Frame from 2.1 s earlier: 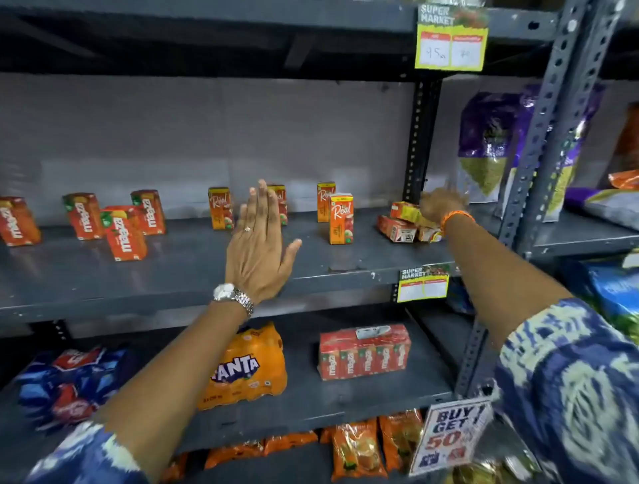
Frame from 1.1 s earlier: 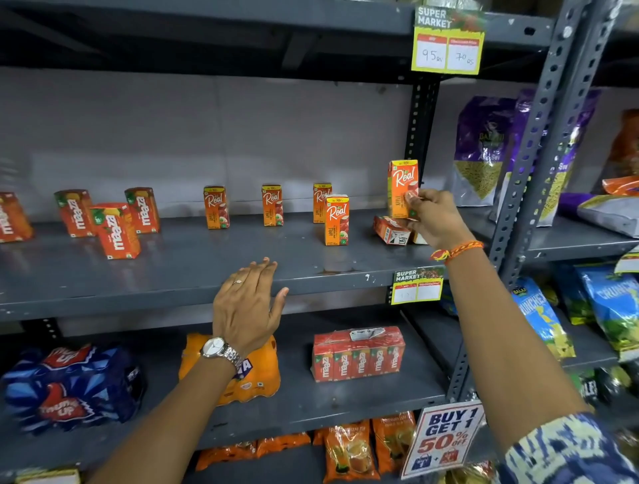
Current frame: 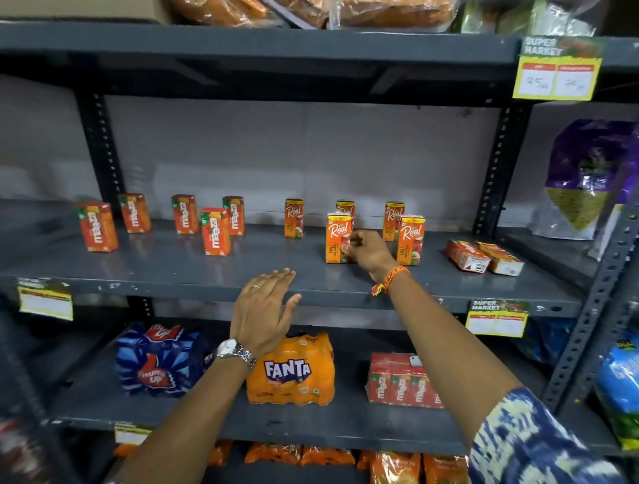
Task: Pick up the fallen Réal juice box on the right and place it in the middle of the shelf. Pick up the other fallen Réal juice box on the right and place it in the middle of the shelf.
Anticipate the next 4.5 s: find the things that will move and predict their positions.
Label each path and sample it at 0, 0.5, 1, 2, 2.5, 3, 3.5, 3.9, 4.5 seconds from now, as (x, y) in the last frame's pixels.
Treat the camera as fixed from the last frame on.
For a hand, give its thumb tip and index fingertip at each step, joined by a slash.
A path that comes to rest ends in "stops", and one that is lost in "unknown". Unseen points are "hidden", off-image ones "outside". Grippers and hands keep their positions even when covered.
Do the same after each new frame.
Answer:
orange Réal juice box: (499, 258) (499, 258) (507, 248) (516, 235) (443, 217) (293, 217) (278, 235) stops
left hand: (295, 294)/(289, 277) (299, 291)/(289, 276) (336, 298)/(326, 275) (336, 293)/(328, 279) (332, 295)/(326, 279) (245, 286)/(236, 275) (243, 290)/(241, 274) (245, 289)/(241, 274) (347, 297)/(343, 276)
right hand: (342, 250)/(344, 243) (351, 245)/(352, 236) (493, 223)/(498, 237) (519, 252)/(515, 247) (441, 234)/(441, 225) (299, 237)/(300, 224) (281, 246)/(286, 234) (294, 244)/(292, 230) (462, 214)/(463, 213)

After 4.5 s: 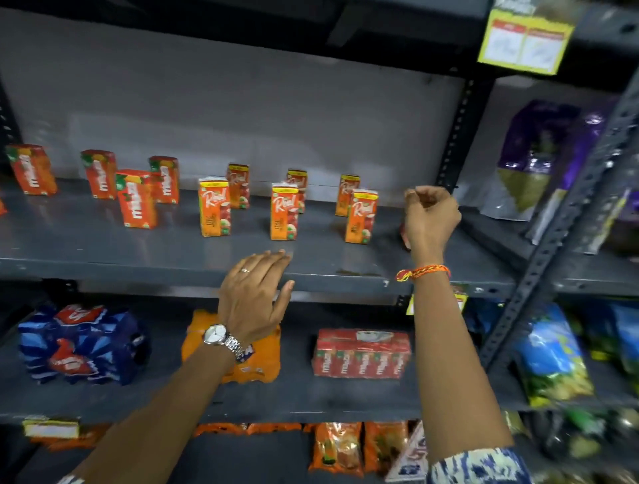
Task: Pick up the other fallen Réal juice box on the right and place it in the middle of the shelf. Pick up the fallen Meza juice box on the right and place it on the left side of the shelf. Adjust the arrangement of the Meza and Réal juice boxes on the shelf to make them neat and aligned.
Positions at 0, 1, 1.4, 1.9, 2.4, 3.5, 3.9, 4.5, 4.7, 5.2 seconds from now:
red Maaza juice box: (405, 234) (414, 214) (406, 189) (309, 172) (116, 161) (44, 195) (52, 194) stops
left hand: (286, 279)/(283, 255) (283, 282)/(281, 257) (281, 284)/(278, 257) (165, 280)/(164, 254) (11, 270)/(17, 248) (32, 209)/(27, 183) (52, 210)/(57, 197) (47, 212)/(53, 201) (43, 215)/(49, 202) (138, 214)/(143, 192)
right hand: (412, 192)/(413, 191) (415, 221)/(414, 224) (406, 209)/(406, 193) (313, 193)/(319, 175) (120, 192)/(126, 172) (126, 193)/(130, 186) (131, 212)/(146, 196) (126, 212)/(147, 198) (123, 212)/(147, 198) (255, 210)/(269, 195)

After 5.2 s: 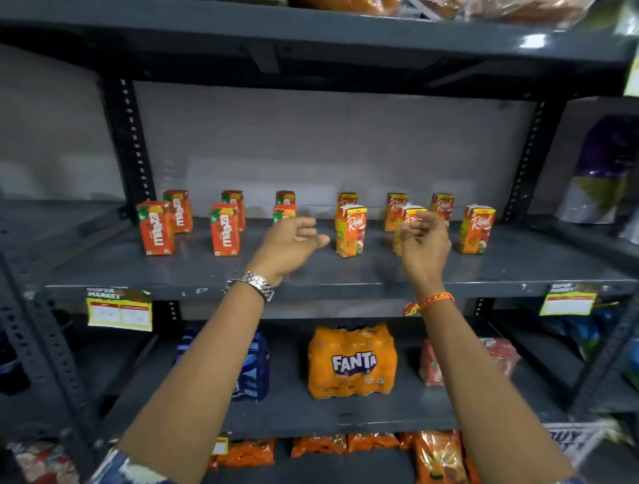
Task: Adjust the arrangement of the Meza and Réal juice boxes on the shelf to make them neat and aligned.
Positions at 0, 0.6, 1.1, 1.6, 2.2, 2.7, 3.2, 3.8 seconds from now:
orange Réal juice box: (406, 227) (408, 231) (414, 232) stops
left hand: (328, 240)/(315, 222) (355, 245)/(356, 238) (348, 245)/(343, 236) (348, 243)/(343, 234) (393, 287)/(376, 266) (403, 285)/(382, 274) (412, 248)/(404, 247) (417, 247)/(407, 242)
right hand: (406, 230)/(417, 216) (407, 240)/(410, 224) (413, 241)/(416, 225) (413, 242)/(416, 226) (488, 230)/(511, 217) (475, 240)/(471, 229) (481, 240)/(476, 234) (482, 240)/(476, 233)

